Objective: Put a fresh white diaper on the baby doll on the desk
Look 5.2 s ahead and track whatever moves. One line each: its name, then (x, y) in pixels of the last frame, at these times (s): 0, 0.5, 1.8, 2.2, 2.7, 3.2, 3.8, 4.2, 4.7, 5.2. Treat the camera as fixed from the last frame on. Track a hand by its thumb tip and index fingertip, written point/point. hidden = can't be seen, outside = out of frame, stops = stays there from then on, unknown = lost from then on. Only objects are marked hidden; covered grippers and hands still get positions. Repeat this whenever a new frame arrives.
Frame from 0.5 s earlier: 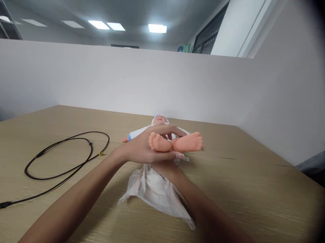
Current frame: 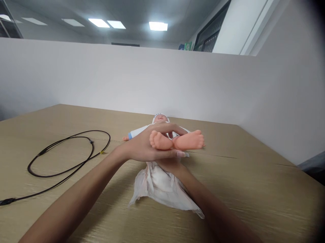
baby doll in white outfit: (160, 138) (161, 138) (164, 142) (162, 142) (164, 152) stops
white diaper with orange print: hidden hidden (163, 180) (163, 180) (163, 180) (163, 206) (167, 194) (165, 162) (167, 174) (165, 175)

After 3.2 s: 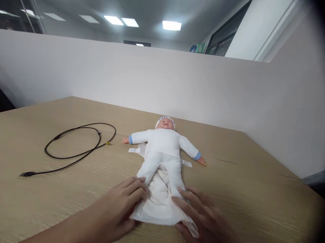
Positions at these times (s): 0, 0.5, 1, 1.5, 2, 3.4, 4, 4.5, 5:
white diaper with orange print: (159, 197) (163, 187) (165, 159) (166, 170) (164, 170) (165, 178) (164, 181) (161, 184) (161, 187)
left hand: (134, 218)/(152, 204) (149, 176)/(152, 179) (160, 136)/(156, 143) (162, 141)/(157, 151) (162, 143)/(158, 152) (168, 155)/(173, 158) (181, 164)/(182, 164) (187, 181)/(185, 166) (187, 180)/(192, 151)
right hand: (180, 220)/(174, 201) (178, 192)/(176, 193) (180, 144)/(177, 151) unknown

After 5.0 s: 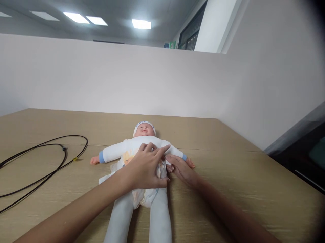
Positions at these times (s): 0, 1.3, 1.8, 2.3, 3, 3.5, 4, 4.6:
white diaper with orange print: (145, 192) (143, 193) (143, 193) (143, 193) (143, 193) (143, 192) (147, 184) (144, 175)
left hand: (167, 180)/(170, 147) (169, 179)/(169, 152) (169, 179)/(168, 154) (170, 178)/(169, 156) (170, 178)/(168, 157) (169, 174)/(169, 158) (155, 166)/(163, 166) (119, 161)/(123, 156)
right hand: (165, 152)/(169, 164) (163, 158)/(163, 166) (161, 157)/(164, 166) (161, 159)/(164, 167) (159, 158)/(164, 163) (160, 160)/(167, 163) (162, 163)/(167, 164) (159, 156)/(162, 154)

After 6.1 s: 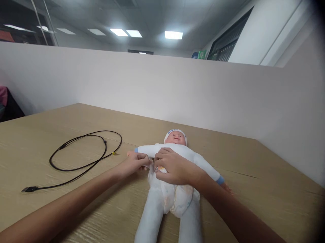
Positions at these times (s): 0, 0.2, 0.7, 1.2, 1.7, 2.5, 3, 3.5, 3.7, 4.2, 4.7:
white diaper with orange print: (174, 191) (175, 189) (175, 186) (176, 188) (174, 186) (174, 185) (174, 186) (174, 187) (178, 189) (179, 190) (177, 185)
left hand: (153, 160)/(144, 167) (161, 159)/(151, 166) (172, 157)/(160, 166) (172, 159)/(164, 166) (167, 157)/(162, 158) (163, 160)/(157, 165) (168, 164)/(161, 166) (160, 162)/(157, 157) (161, 222)/(163, 223) (174, 210)/(161, 203) (169, 201)/(165, 202)
right hand: (157, 172)/(157, 175) (162, 165)/(160, 164) (173, 160)/(168, 159) (172, 160)/(167, 159) (169, 162)/(167, 158) (170, 161)/(167, 154) (170, 160)/(167, 156) (182, 170)/(174, 169) outside (188, 218)/(186, 216) (184, 211)/(181, 212)

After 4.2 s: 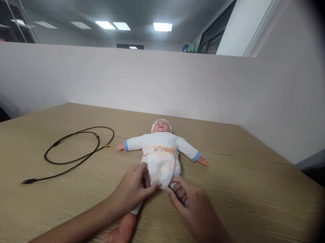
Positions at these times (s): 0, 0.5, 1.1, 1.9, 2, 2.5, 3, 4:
white diaper with orange print: (161, 166) (160, 162) (160, 164) (161, 166) (160, 166) (160, 170) (160, 173) (159, 170)
left hand: (159, 183)/(149, 180) (155, 176)/(151, 177) (156, 181)/(150, 177) (158, 179)/(154, 174) (157, 181)/(153, 172) (156, 185)/(155, 177) unknown
right hand: (170, 187)/(169, 187) (166, 183)/(165, 184) (167, 185)/(167, 184) (167, 179)/(174, 176) (168, 179)/(176, 176) (171, 182)/(174, 183) (170, 184)/(172, 186) (171, 180)/(172, 180)

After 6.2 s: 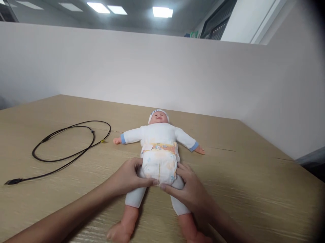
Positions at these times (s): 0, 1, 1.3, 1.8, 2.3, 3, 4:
left hand: (157, 183)/(154, 175) (148, 185)/(153, 174) (152, 184)/(155, 173) (155, 178)/(156, 170) (155, 186)/(155, 169) (159, 176)/(157, 174) (150, 185)/(152, 175)
right hand: (161, 184)/(161, 175) (165, 191)/(167, 186) (164, 189)/(164, 180) (165, 186)/(165, 177) (160, 190)/(160, 176) (161, 181)/(159, 171) (160, 190)/(160, 180)

